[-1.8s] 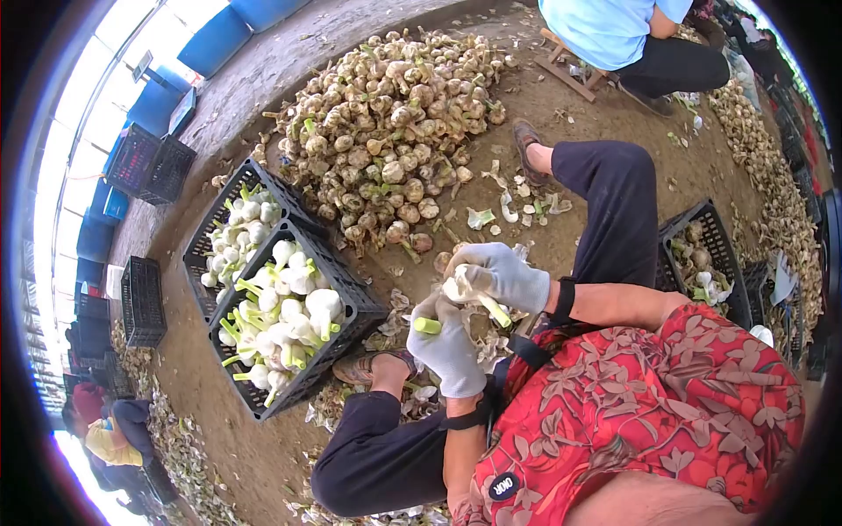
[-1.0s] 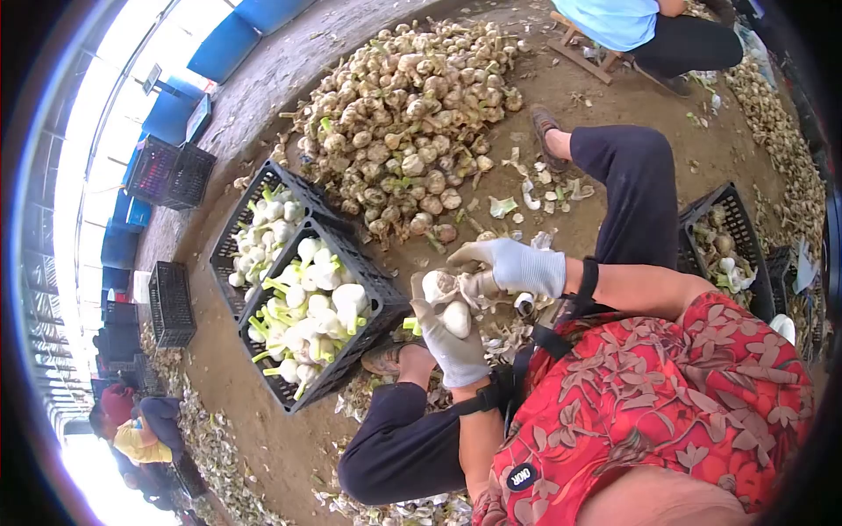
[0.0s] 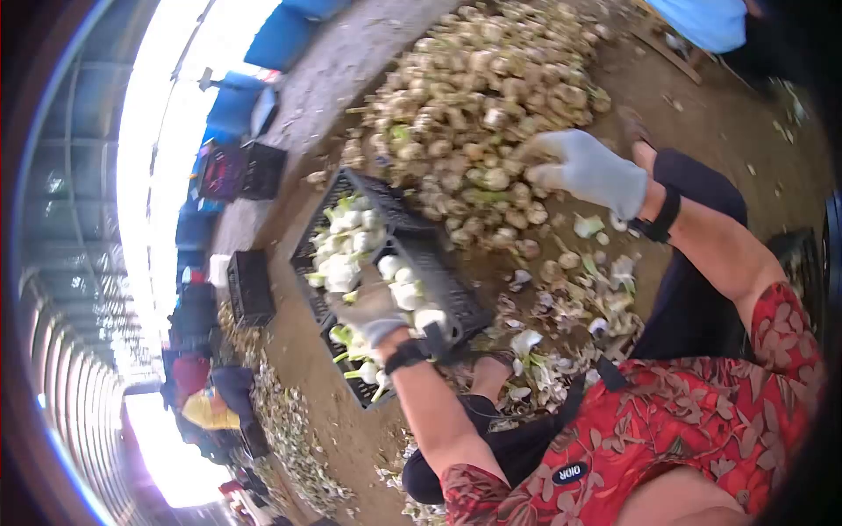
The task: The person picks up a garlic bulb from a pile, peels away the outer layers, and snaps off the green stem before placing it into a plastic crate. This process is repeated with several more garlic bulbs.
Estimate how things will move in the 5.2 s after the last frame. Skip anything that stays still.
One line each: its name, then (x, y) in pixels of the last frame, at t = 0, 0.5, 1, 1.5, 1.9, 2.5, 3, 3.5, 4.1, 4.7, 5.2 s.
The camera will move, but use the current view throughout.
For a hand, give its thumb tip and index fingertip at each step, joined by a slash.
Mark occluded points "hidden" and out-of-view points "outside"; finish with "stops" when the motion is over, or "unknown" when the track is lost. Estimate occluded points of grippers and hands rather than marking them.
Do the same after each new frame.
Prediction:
garlic bulb with green stem: hidden hidden (542, 291) (550, 323) (547, 332) (552, 330) (532, 336) (542, 327) (534, 339) (539, 327) (537, 331)
left hand: (337, 283)/(344, 260) (559, 266)/(548, 256) (552, 291)/(551, 285) (566, 321)/(533, 299) (561, 336)/(532, 303) (569, 334)/(538, 318) (536, 348)/(520, 313) (564, 336)/(521, 317) (506, 341)/(535, 311) (542, 336)/(517, 308) (530, 342)/(530, 315)
right hand: (534, 174)/(522, 157) (565, 141)/(546, 125) (558, 282)/(550, 261) (541, 318)/(542, 306) (562, 316)/(551, 314) (563, 319)/(556, 312) (571, 310)/(552, 290) (557, 315)/(548, 311) (565, 300)/(558, 290) (563, 323)/(563, 305) (549, 315)/(552, 298)

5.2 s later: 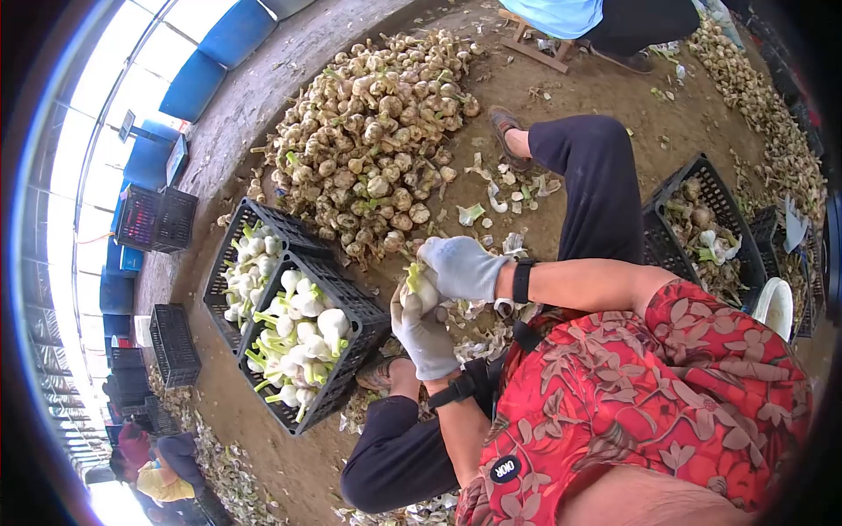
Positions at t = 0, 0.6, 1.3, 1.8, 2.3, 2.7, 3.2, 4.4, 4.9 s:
garlic bulb with green stem: (420, 292) (446, 296) (451, 292) (461, 282) (406, 274) (413, 257) (330, 252) hidden hidden
left hand: (409, 295)/(410, 279) (426, 303)/(430, 278) (438, 299)/(441, 277) (471, 285)/(403, 263) (429, 261)/(388, 262) (431, 252)/(405, 248) (324, 249)/(340, 245) (470, 246)/(457, 243) (422, 237)/(385, 230)
right hand: (429, 277)/(429, 261) (473, 228)/(455, 223) (448, 267)/(437, 258) (448, 212)/(429, 198) (421, 258)/(405, 257) (382, 163)/(362, 148) (376, 148)/(358, 139) (393, 111)/(386, 102) (391, 226)/(397, 212)

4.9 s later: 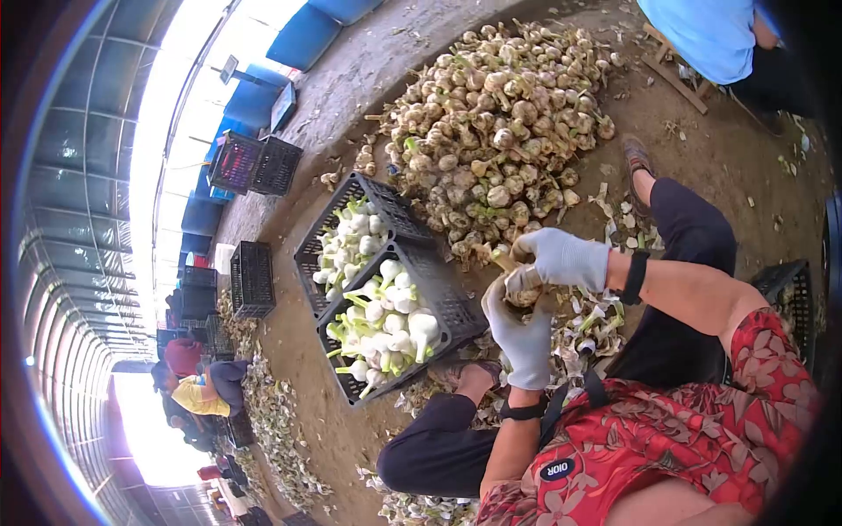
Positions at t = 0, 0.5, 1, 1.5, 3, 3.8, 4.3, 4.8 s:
long-stemmed garlic bulb: (520, 285) (515, 297) (523, 307) (518, 303) (517, 292) (516, 295) (532, 306) (522, 313)
left hand: (537, 294)/(503, 278) (528, 301)/(499, 286) (524, 316)/(508, 289) (519, 313)/(494, 287) (503, 297)/(508, 279) (530, 292)/(489, 284) (533, 315)/(520, 282) (541, 314)/(503, 292)
right hand: (512, 283)/(519, 260) (521, 283)/(509, 282) (517, 280)/(520, 288) (526, 291)/(518, 285) (533, 279)/(529, 266) (534, 280)/(524, 270) (530, 265)/(531, 251) (533, 307)/(521, 284)

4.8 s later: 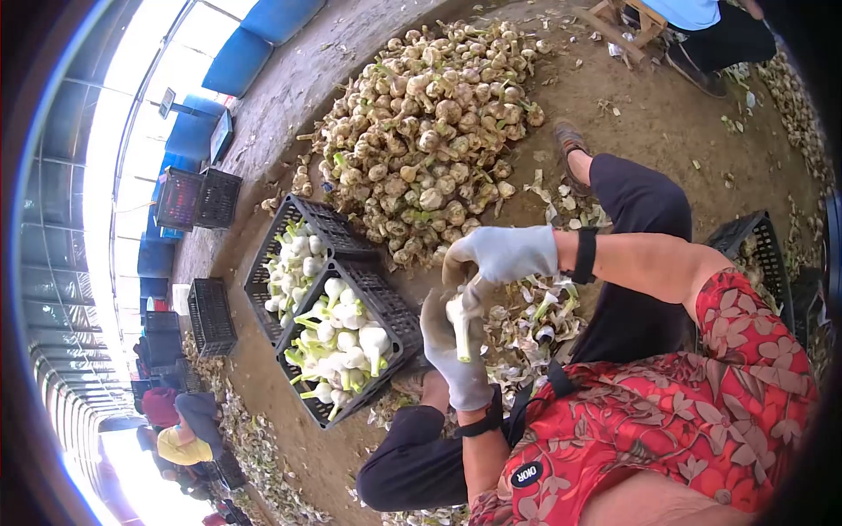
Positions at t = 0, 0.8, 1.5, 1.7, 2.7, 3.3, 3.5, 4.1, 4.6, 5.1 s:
long-stemmed garlic bulb: (459, 313) (465, 310) (440, 302) (421, 293) (468, 258) (259, 469) (220, 444) hidden hidden hidden
left hand: (478, 311)/(437, 294) (478, 306)/(449, 295) (433, 318)/(443, 293) (397, 297)/(411, 272) (442, 251)/(447, 233) (238, 473)/(240, 460) (204, 437)/(206, 431) (276, 269)/(277, 266) (447, 263)/(446, 245) (441, 239)/(448, 237)
right hand: (469, 305)/(454, 284) (480, 294)/(471, 287) (463, 299)/(456, 289) (449, 234)/(438, 230) (456, 236)/(457, 248) (792, 270)/(757, 251) (816, 160)/(787, 159) (390, 123)/(391, 127) (482, 216)/(483, 219) (445, 236)/(455, 229)

